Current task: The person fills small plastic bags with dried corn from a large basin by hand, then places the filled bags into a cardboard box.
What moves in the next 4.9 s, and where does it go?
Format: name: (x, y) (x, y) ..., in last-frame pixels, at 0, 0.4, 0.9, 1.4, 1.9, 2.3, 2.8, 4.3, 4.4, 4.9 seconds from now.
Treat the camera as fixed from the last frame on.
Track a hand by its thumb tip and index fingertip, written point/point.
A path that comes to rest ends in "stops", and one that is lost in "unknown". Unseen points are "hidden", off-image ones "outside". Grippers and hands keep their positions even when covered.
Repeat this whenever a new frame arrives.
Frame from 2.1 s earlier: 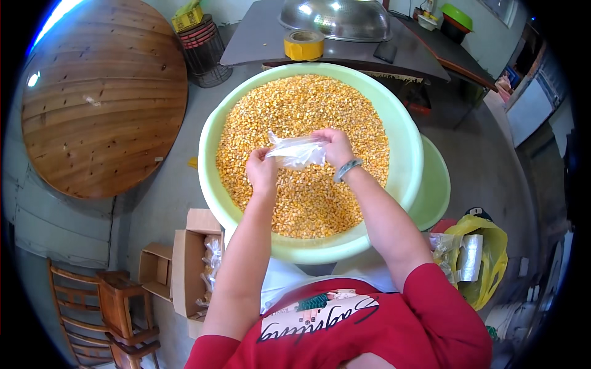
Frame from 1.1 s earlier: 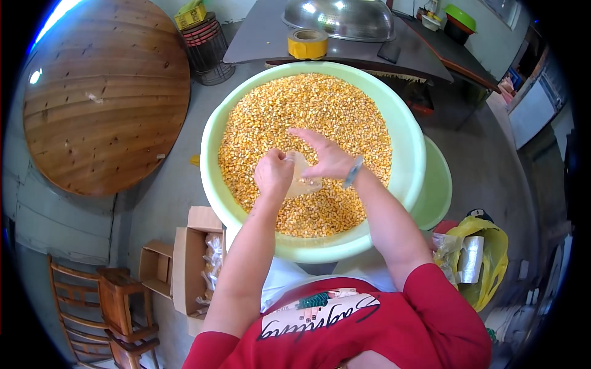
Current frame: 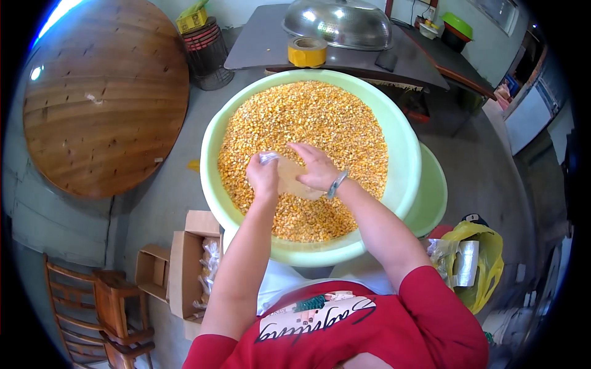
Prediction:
small clear plastic bag: (294, 177) (309, 166) (309, 181) (306, 175) (301, 169) (307, 180) (307, 185) (315, 197) (313, 200) (313, 193)
left hand: (273, 160)/(271, 156) (282, 170)/(280, 166) (297, 164)/(291, 149) (294, 164)/(277, 134) (274, 162)/(271, 161) (302, 173)/(293, 145) (278, 166)/(277, 166) (283, 193)/(278, 184) (285, 190)/(278, 181) (280, 189)/(279, 184)
right hand: (299, 166)/(294, 144) (328, 139)/(323, 137) (311, 155)/(310, 154) (322, 158)/(323, 158) (331, 157)/(331, 156) (311, 170)/(313, 167) (324, 172)/(323, 169) (312, 172)/(303, 145) (311, 181)/(303, 162) (322, 167)/(325, 169)

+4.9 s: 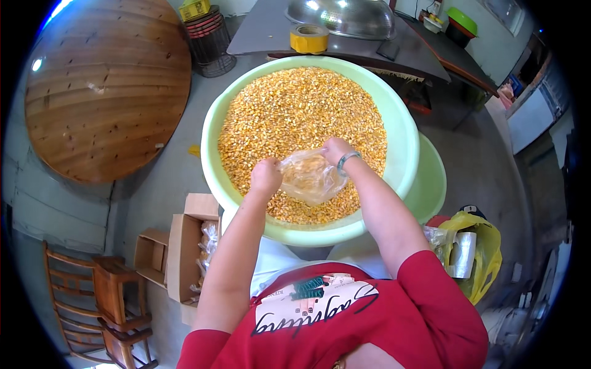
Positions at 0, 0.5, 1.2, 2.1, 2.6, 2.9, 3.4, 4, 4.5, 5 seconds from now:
small clear plastic bag: (311, 176) (311, 180) (313, 192) (313, 198) (318, 195) (319, 196) (318, 196) (319, 197) (320, 193) (318, 198)
left hand: (278, 171)/(278, 166) (289, 173)/(278, 172) (293, 181)/(284, 181) (290, 178)/(282, 179) (297, 198)/(289, 191) (292, 194)/(291, 190) (301, 193)/(291, 189) (302, 192)/(294, 189) (300, 184)/(294, 185) (294, 182)/(290, 184)
right hand: (321, 151)/(324, 153) (321, 146)/(321, 145) (328, 175)/(331, 176) (298, 181)/(306, 188) (317, 175)/(321, 177) (321, 180)/(320, 177) (315, 166)/(313, 169) (317, 165)/(321, 156) (329, 138)/(332, 147) (302, 182)/(307, 185)

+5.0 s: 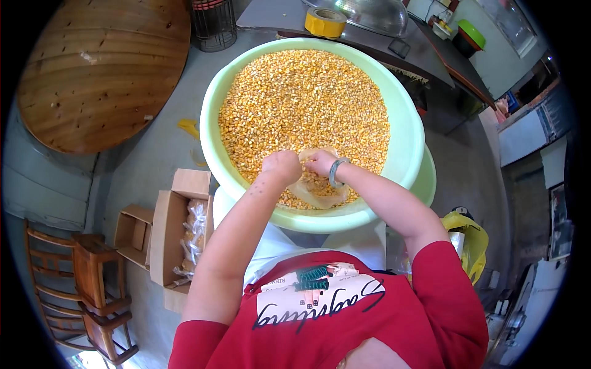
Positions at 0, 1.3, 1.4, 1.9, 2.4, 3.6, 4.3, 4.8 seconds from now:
right hand: (302, 166)/(305, 170) (293, 146)/(299, 139) (295, 139)/(301, 140) (326, 113)/(325, 119) (304, 169)/(307, 172) (298, 143)/(302, 129) (314, 116)/(316, 125) (307, 171)/(317, 175)

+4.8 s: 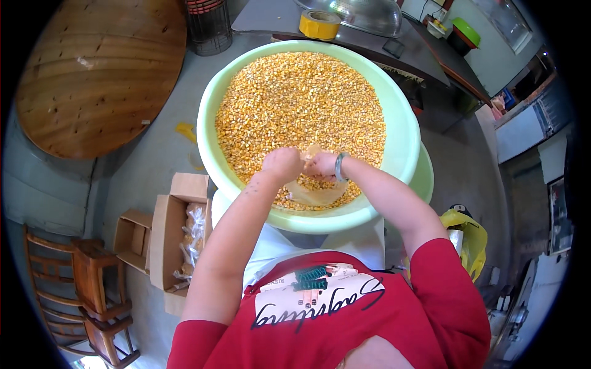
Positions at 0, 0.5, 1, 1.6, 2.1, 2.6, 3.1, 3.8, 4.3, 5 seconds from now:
left hand: (299, 164)/(293, 164) (304, 192)/(300, 179) (302, 178)/(296, 177) (303, 172)/(296, 176) (297, 174)/(296, 176) (302, 169)/(294, 173) (309, 168)/(298, 173) (298, 179)/(291, 177) (299, 191)/(295, 184) (296, 185)/(292, 178)
right hand: (305, 172)/(315, 176) (312, 172)/(317, 175) (338, 191)/(335, 195) (293, 145)/(293, 135) (283, 149)/(289, 148) (303, 130)/(309, 140) (311, 169)/(313, 171) (332, 189)/(328, 195) (282, 164)/(279, 150) (294, 135)/(297, 144)

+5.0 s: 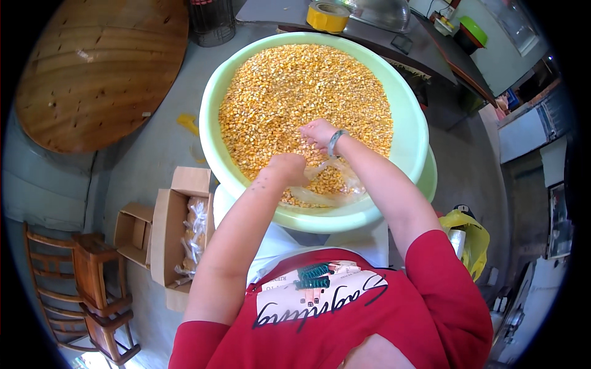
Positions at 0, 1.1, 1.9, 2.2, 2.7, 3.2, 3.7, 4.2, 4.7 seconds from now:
left hand: (301, 181)/(297, 174) (298, 179)/(289, 175) (300, 182)/(299, 180) (310, 173)/(301, 173) (303, 160)/(294, 162) (307, 147)/(292, 158) (316, 179)/(304, 179) (307, 186)/(302, 181) (310, 180)/(303, 178)
right hand: (299, 130)/(302, 139) (321, 156)/(314, 160) (305, 150)/(308, 142) (309, 130)/(313, 138) (319, 132)/(327, 141) (309, 158)/(317, 166) (331, 172)/(332, 174) (369, 187)/(363, 188) (302, 152)/(297, 146)

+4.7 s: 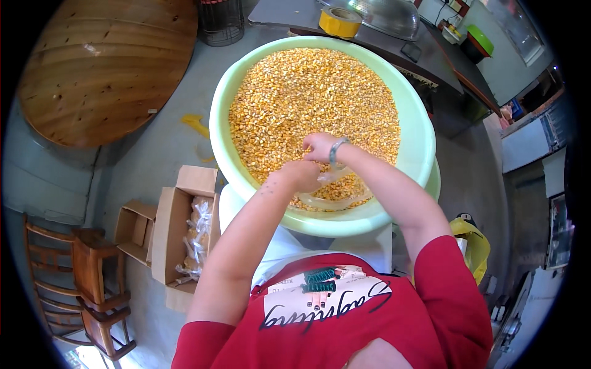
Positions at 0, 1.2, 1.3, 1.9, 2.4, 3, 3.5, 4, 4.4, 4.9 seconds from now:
left hand: (318, 184)/(310, 181) (315, 166)/(305, 168) (314, 165)/(305, 166) (311, 175)/(307, 171) (315, 183)/(313, 179) (315, 186)/(312, 183) (314, 187)/(312, 183) (322, 174)/(318, 169) (316, 178)/(313, 174) (297, 154)/(293, 154)
right hand: (310, 155)/(306, 150) (327, 136)/(340, 150) (324, 160)/(336, 169) (367, 182)/(358, 175) (369, 171)/(369, 168) (367, 180)/(371, 171) (375, 178)/(373, 176) (372, 169)/(369, 160) (357, 169)/(359, 168) (381, 160)/(379, 154)

